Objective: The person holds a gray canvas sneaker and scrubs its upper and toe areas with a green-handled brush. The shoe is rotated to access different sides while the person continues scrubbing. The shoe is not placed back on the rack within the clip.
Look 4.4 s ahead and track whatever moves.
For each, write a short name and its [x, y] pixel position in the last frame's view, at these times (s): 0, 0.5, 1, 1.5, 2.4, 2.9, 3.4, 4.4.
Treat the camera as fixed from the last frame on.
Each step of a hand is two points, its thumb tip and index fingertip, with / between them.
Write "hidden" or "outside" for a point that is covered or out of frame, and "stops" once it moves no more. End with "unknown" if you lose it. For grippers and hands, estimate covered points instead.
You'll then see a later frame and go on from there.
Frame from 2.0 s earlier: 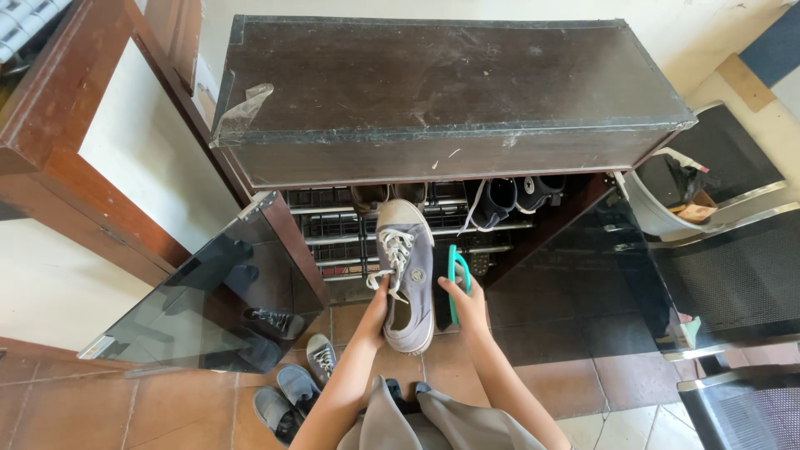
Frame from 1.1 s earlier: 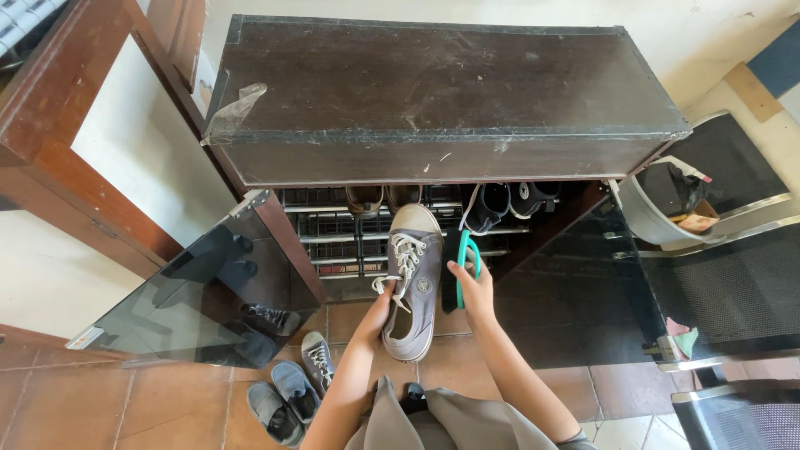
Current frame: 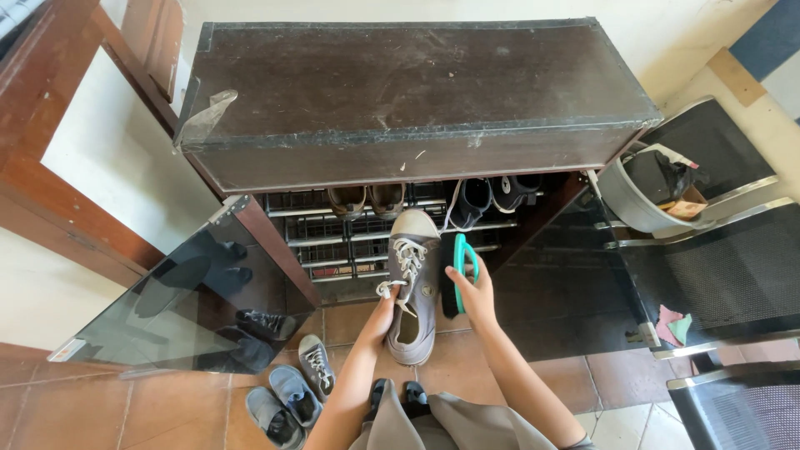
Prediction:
gray canvas sneaker: [414, 285] [401, 280] [388, 270] [390, 270] [369, 265] [358, 263] [365, 264] [374, 263]
green-handled scrub brush: [456, 274] [441, 283] [431, 297] [430, 294] [429, 302] [427, 304] [434, 297] [426, 293]
left hand: [403, 273]/[406, 279] [394, 272]/[394, 278] [377, 268]/[377, 274] [381, 268]/[379, 273] [363, 271]/[359, 275] [350, 264]/[350, 271] [353, 264]/[359, 270] [354, 261]/[375, 274]
right hand: [449, 269]/[465, 250] [433, 279]/[452, 253] [422, 296]/[439, 266] [423, 292]/[437, 263] [421, 302]/[433, 271] [422, 304]/[433, 271] [426, 296]/[435, 267] [418, 291]/[429, 263]

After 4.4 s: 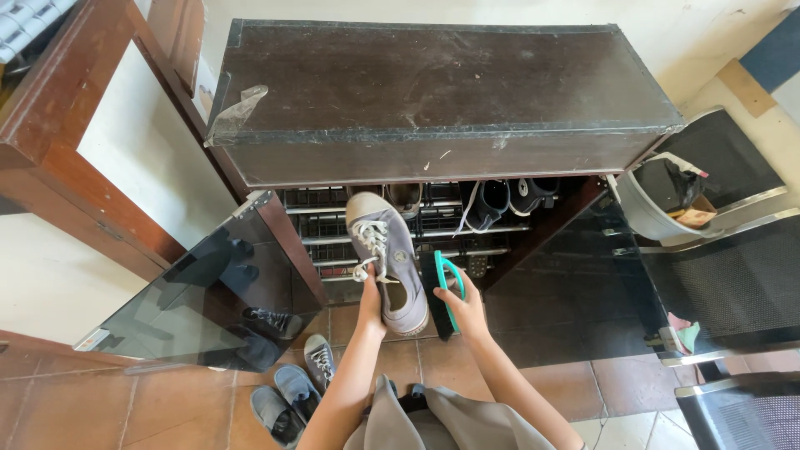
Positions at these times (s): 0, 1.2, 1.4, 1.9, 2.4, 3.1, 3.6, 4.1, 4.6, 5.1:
gray canvas sneaker: [390, 261] [382, 260] [390, 258] [389, 261] [387, 261] [394, 273] [385, 270] [371, 262] [370, 255] [370, 252]
green-handled scrub brush: [442, 292] [428, 289] [432, 283] [419, 279] [420, 270] [440, 263] [429, 279] [419, 296] [415, 304] [420, 298]
left hand: [372, 258]/[390, 272] [372, 253]/[386, 270] [381, 250]/[385, 258] [381, 264]/[374, 266] [380, 268]/[379, 267] [379, 273]/[391, 282] [384, 276]/[385, 287] [373, 259]/[364, 271] [377, 262]/[357, 264] [375, 258]/[358, 263]
right hand: [435, 290]/[446, 262] [421, 285]/[432, 263] [425, 279]/[440, 257] [410, 280]/[429, 253] [409, 273]/[429, 241] [433, 261]/[452, 239] [422, 275]/[439, 253] [411, 296]/[425, 268] [408, 306]/[417, 275] [413, 300]/[428, 270]

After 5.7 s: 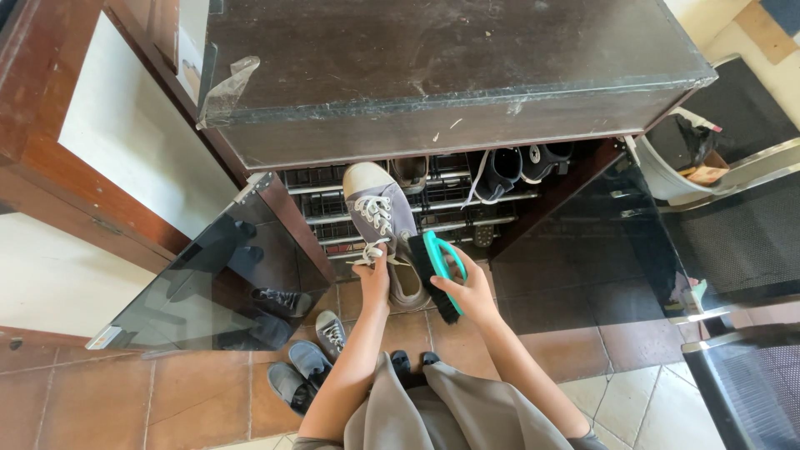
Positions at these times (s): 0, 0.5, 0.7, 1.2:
gray canvas sneaker: [386, 233] [395, 240] [401, 243] [404, 242]
green-handled scrub brush: [436, 275] [442, 266] [447, 262] [448, 262]
left hand: [390, 242]/[356, 268] [382, 246]/[380, 249] [382, 251]/[388, 252] [389, 252]/[387, 253]
right hand: [432, 279]/[444, 246] [434, 267]/[448, 240] stops

